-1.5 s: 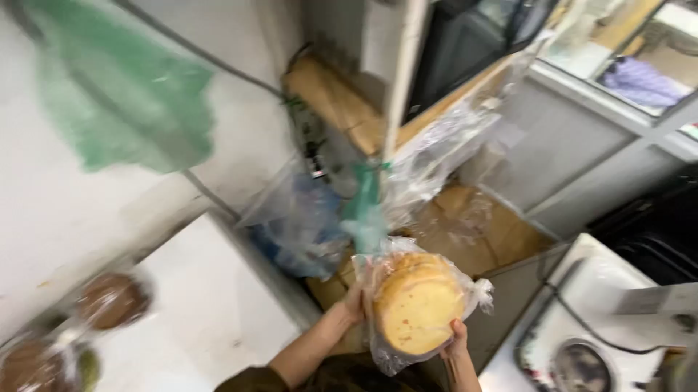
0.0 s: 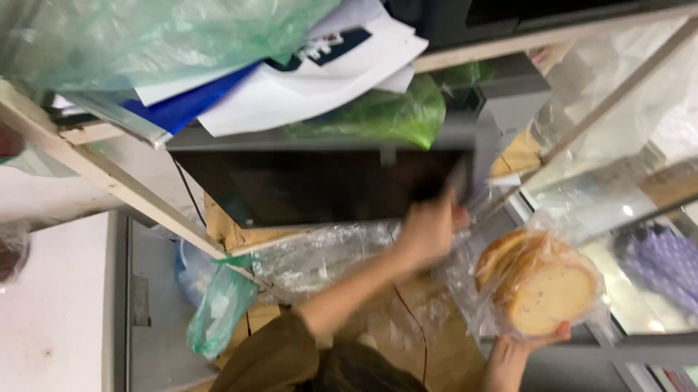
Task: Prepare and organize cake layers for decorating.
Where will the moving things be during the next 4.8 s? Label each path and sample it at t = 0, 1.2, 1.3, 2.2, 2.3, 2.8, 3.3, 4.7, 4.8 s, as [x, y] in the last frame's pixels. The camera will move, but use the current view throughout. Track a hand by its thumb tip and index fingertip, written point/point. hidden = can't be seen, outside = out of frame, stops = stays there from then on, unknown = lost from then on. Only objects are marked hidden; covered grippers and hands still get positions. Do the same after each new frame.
bagged yellow cake layers: [540, 285] [376, 116] [367, 116] hidden hidden hidden [337, 135] stops
microwave door: [322, 183] [326, 250] [328, 249] [342, 153] [329, 145] [315, 148] stops
microwave timer knob: hidden [509, 179] [509, 179] [509, 179] [509, 179] [498, 154] [494, 151] [486, 144] [480, 146]
left hand: [463, 208]/[456, 182] outside outside [458, 200]/[457, 174] [453, 176]/[451, 152] [409, 231]/[405, 194] [349, 258]/[349, 237] [341, 262]/[339, 243] [339, 263]/[337, 243]
right hand: [570, 323]/[560, 275] [424, 79]/[393, 71] [426, 83]/[394, 77] [507, 164]/[502, 160] [490, 155]/[491, 159] [466, 156]/[457, 173] [469, 154]/[449, 164] [453, 148]/[465, 159] [452, 155]/[463, 161]

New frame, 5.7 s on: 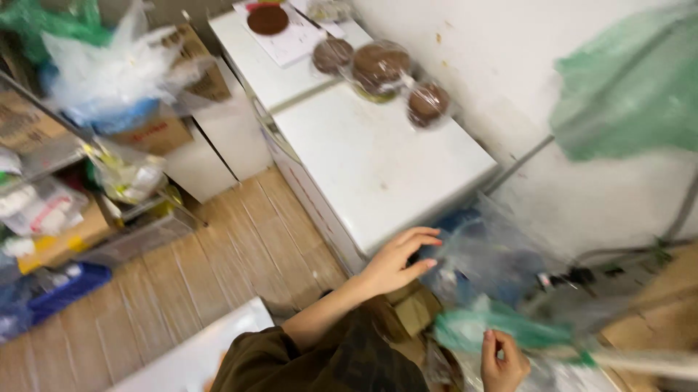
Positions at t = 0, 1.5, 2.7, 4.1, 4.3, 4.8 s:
small bagged chocolate cake: [428, 103] [476, 131] [497, 58] stops
medium bagged chocolate cake: [332, 56] [332, 56] [345, 10] outside stops
white cake boards: [286, 30] [286, 30] [286, 30] [286, 30] [286, 30] [373, 3]
chocolate cake layer: [267, 20] [267, 20] [267, 20] [267, 20] [267, 20] [353, 6]
long serrated knife: [311, 22] [311, 22] [311, 22] [311, 22] [311, 22] [394, 3]
left hand: [433, 264]/[438, 244] [425, 112]/[422, 108] [342, 47]/[317, 48] [310, 14]/[305, 13] [300, 14]/[298, 11] [330, 14]/[323, 10]
right hand: [489, 329]/[492, 333] [476, 178]/[472, 176] [399, 91]/[394, 94] [380, 62]/[376, 70] [376, 54]/[374, 63] [399, 61]/[400, 68]

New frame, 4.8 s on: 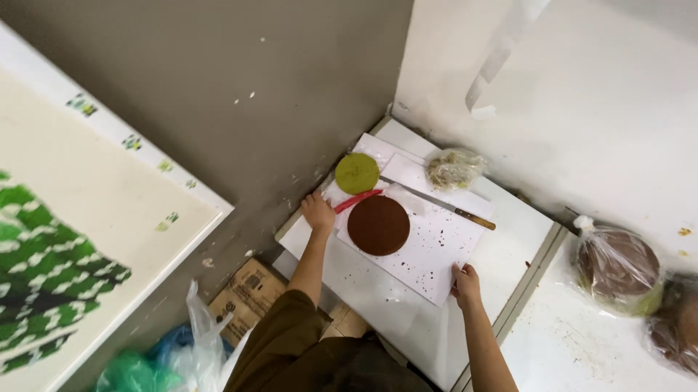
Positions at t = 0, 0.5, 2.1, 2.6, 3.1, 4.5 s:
white cake boards: [409, 218] [424, 261] [474, 314] outside stops
green cake layer: [357, 173] [374, 203] [381, 271] [397, 374] stops
chocolate cake layer: [378, 225] [391, 264] [482, 387] hidden hidden outside
long serrated knife: [438, 203] [459, 252] [542, 336] outside stops
red piping bag: [357, 200] [376, 234] [395, 296] outside stops
bag of green cake pieces: [455, 169] [455, 169] [455, 169] [326, 182] [354, 214] [373, 249]
clear plastic bag: hidden hidden [412, 291] outside stops
left hand: [329, 199]/[318, 195] [352, 234]/[346, 231] [347, 269]/[341, 250] [336, 222]/[343, 209] [360, 205]/[367, 178] [395, 165]/[426, 153]
right hand: [453, 263]/[454, 264] [459, 319]/[459, 317] unknown

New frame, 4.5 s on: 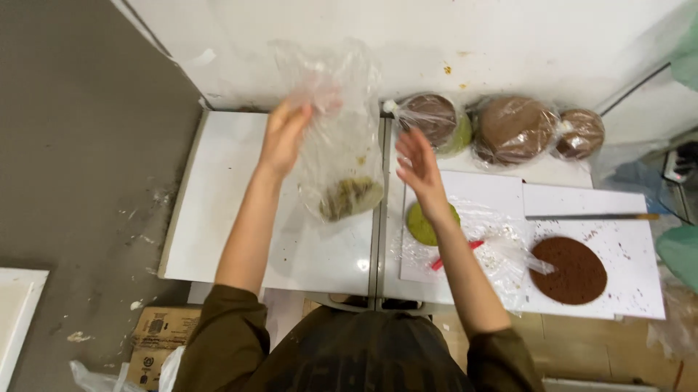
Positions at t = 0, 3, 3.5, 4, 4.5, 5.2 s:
green cake layer: [428, 223] [350, 318] [377, 290] [361, 259] [325, 212] [340, 213]
bag of green cake pieces: [344, 185] hidden [324, 187] [298, 172] [318, 202] [336, 211]
right hand: [399, 170]/[413, 130] [363, 304]/[353, 302] [391, 282]/[384, 275] [375, 254]/[370, 252] [342, 222]/[353, 224] [404, 261]/[409, 252]

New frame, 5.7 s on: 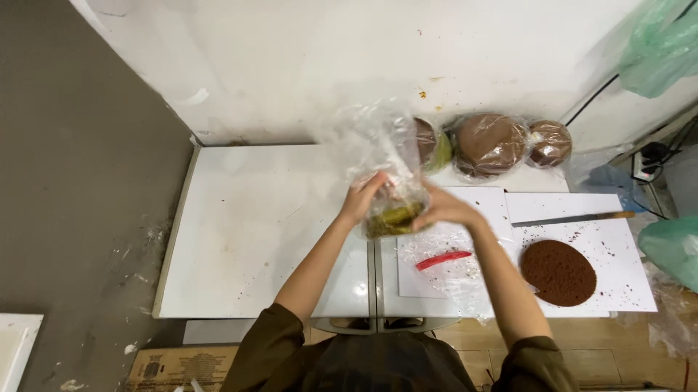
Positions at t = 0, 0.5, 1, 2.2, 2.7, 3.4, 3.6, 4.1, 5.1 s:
chocolate cake layer: [557, 272] [557, 272] [557, 272] [557, 272] [557, 272] [557, 272] [554, 226] [559, 229] [625, 230]
red piping bag: [443, 259] [443, 259] [443, 259] [443, 259] [443, 259] [443, 259] [450, 222] [464, 154] [420, 181]
bag of green cake pieces: [393, 209] [432, 284] [503, 268] [405, 127] [430, 117] stops
left hand: [380, 174]/[390, 178] [397, 196]/[373, 165] [427, 242]/[468, 244] [376, 140]/[366, 141] [412, 236]/[392, 210] [394, 235]/[381, 225] [416, 243]/[408, 233] [434, 182]/[423, 160] [397, 275]/[402, 245]
right hand: [411, 228]/[406, 175] [430, 310]/[430, 267] [505, 268]/[501, 255] [502, 221]/[512, 201] [555, 281]/[557, 280] [560, 256]/[570, 256] [526, 245]/[535, 247] [527, 237]/[531, 243] [583, 258]/[547, 233]

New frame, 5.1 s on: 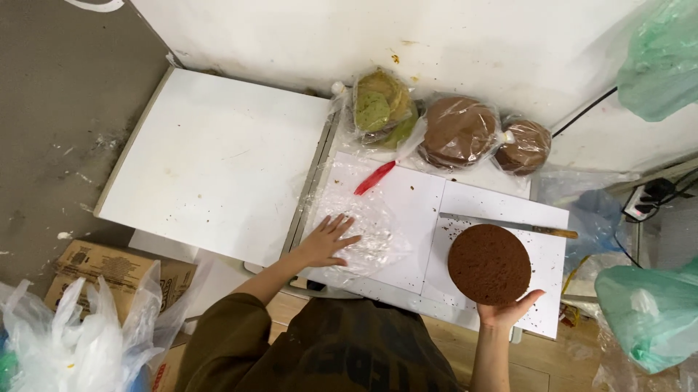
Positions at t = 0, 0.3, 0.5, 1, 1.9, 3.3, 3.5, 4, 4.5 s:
chocolate cake layer: [489, 265] [488, 266] [493, 267] [507, 291] [452, 302] [427, 289] [420, 257] [411, 225] [406, 229]
red piping bag: [375, 177] [375, 177] [375, 177] [379, 172] [275, 183] [269, 198] stops
clear plastic bag: [360, 231] [366, 224] [369, 230] [372, 235] [372, 235] [403, 249] [407, 249] [402, 248] [407, 254]
left hand: [348, 265]/[361, 237] [380, 254]/[381, 234] [390, 230]/[388, 227] [374, 175]/[369, 171] [289, 191]/[270, 178] [432, 313]/[432, 309] [427, 320]/[427, 313] [406, 309]/[411, 304] [372, 277]/[390, 261]
right hand: [545, 295]/[520, 259] [546, 301]/[521, 265] [550, 303]/[525, 268] [560, 328]/[540, 284] [512, 342]/[498, 295] [457, 323]/[442, 304] [441, 297]/[434, 292] [438, 251]/[435, 239] [463, 309]/[460, 281]

